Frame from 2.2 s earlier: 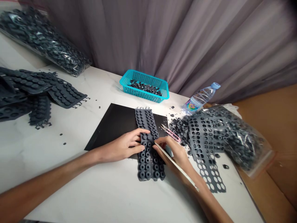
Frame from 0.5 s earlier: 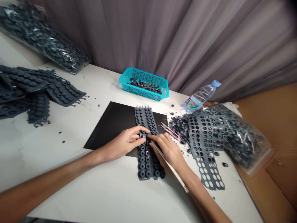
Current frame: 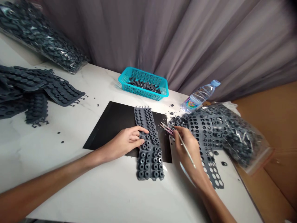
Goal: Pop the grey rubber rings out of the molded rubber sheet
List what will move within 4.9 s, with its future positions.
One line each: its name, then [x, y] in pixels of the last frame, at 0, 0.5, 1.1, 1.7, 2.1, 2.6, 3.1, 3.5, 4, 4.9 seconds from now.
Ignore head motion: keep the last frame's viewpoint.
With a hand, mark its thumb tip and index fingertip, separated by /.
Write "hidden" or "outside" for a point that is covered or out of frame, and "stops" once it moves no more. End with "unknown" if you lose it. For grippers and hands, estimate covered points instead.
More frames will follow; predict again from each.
grey molded rubber sheet with rings: [148, 141] [148, 142] [148, 142] [149, 142] [149, 143] [148, 146] [148, 147] stops
long metal tweezers: [186, 149] [172, 164] [169, 165] [171, 159] [182, 155] [178, 164] [172, 168] [169, 168] [167, 170] [170, 168]
right hand: [175, 131]/[174, 129] [154, 143]/[153, 140] [149, 146]/[147, 141] [163, 134]/[162, 128] [170, 133]/[171, 123] [155, 150]/[154, 148] [152, 148]/[151, 144] [151, 146]/[149, 138] [154, 141]/[152, 133] [150, 148]/[148, 144]

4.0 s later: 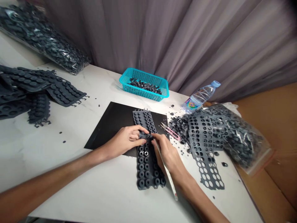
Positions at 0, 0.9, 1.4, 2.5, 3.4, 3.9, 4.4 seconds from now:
long metal tweezers: [167, 170] [170, 168] [166, 169] [179, 159] [168, 162] [165, 164] [185, 148]
right hand: [154, 141]/[152, 133] [150, 148]/[148, 144] [148, 147]/[145, 141] [162, 138]/[162, 129] [151, 143]/[150, 139] [151, 140]/[148, 134] [174, 130]/[175, 124]

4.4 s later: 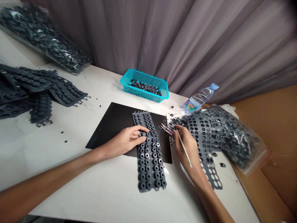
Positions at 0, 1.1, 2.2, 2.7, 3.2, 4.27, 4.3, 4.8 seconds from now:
grey molded rubber sheet with rings: [149, 148] [149, 149] [149, 152] [148, 156] stops
long metal tweezers: [184, 149] [164, 164] [173, 165] [171, 166] [168, 165] [173, 161] [172, 161] [168, 161]
left hand: [147, 138]/[149, 133] [147, 137]/[149, 134] [146, 134]/[148, 127] [147, 137]/[148, 133] stops
right hand: [174, 130]/[174, 125] [148, 142]/[145, 135] [152, 151]/[151, 147] [153, 146]/[152, 143] [151, 145]/[149, 137] [156, 140]/[156, 136] [154, 141]/[153, 138] [151, 142]/[150, 138]

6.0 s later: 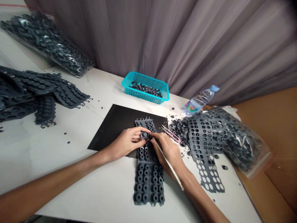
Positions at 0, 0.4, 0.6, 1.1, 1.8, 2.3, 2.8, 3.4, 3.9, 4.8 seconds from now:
long metal tweezers: [168, 164] [185, 152] [187, 151] [169, 164] [164, 166] [186, 147] [173, 164] [169, 164] stops
right hand: [153, 142]/[150, 135] [172, 133]/[171, 129] [174, 134]/[176, 126] [151, 146]/[148, 140] [150, 142]/[147, 135] [178, 133]/[178, 129] [155, 145]/[154, 142] [153, 144]/[152, 140] [152, 144]/[151, 139] [153, 143]/[151, 137]

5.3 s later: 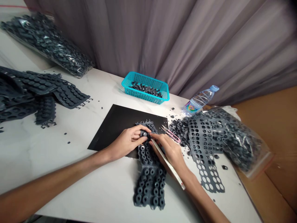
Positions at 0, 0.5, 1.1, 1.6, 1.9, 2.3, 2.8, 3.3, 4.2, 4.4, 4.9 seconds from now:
grey molded rubber sheet with rings: [150, 160] [152, 160] [151, 161] [151, 161] [151, 161] [153, 161] [151, 162] [151, 163] [151, 163] [151, 165] [147, 170]
long metal tweezers: [168, 164] [185, 151] [168, 163] [167, 162] [166, 163] [188, 148] [173, 164] [172, 162] [169, 163] [169, 164] [173, 164]
left hand: [149, 138]/[151, 133] [148, 139]/[151, 133] [148, 138]/[151, 133] [148, 138]/[151, 133] [149, 138]/[151, 133] [148, 139]/[150, 124] [145, 143]/[150, 125] [150, 137]/[151, 130] stops
right hand: [153, 143]/[151, 136] [178, 132]/[178, 128] [152, 144]/[150, 140] [150, 143]/[150, 134] [151, 141]/[148, 135] [179, 131]/[179, 129] [156, 144]/[155, 140] [154, 143]/[154, 139] [154, 142]/[151, 134] [155, 140]/[152, 133] [156, 143]/[154, 136]

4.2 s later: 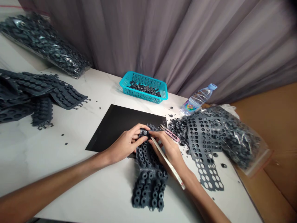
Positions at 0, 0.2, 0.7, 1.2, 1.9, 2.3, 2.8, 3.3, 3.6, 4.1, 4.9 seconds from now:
grey molded rubber sheet with rings: [149, 163] [149, 164] [145, 170] stops
long metal tweezers: [168, 162] [167, 163] [171, 164] [170, 162] [167, 163] [181, 150] [172, 162] [167, 162] [166, 163] [183, 153] [165, 164]
right hand: [152, 141]/[150, 133] [153, 140]/[151, 133] [154, 143]/[152, 135] [153, 143]/[153, 138] [152, 141]/[149, 133] [174, 130]/[173, 125] [155, 142]/[154, 137] [150, 144]/[149, 139] [149, 142]/[146, 134] [168, 134]/[168, 130] [149, 142]/[147, 134]

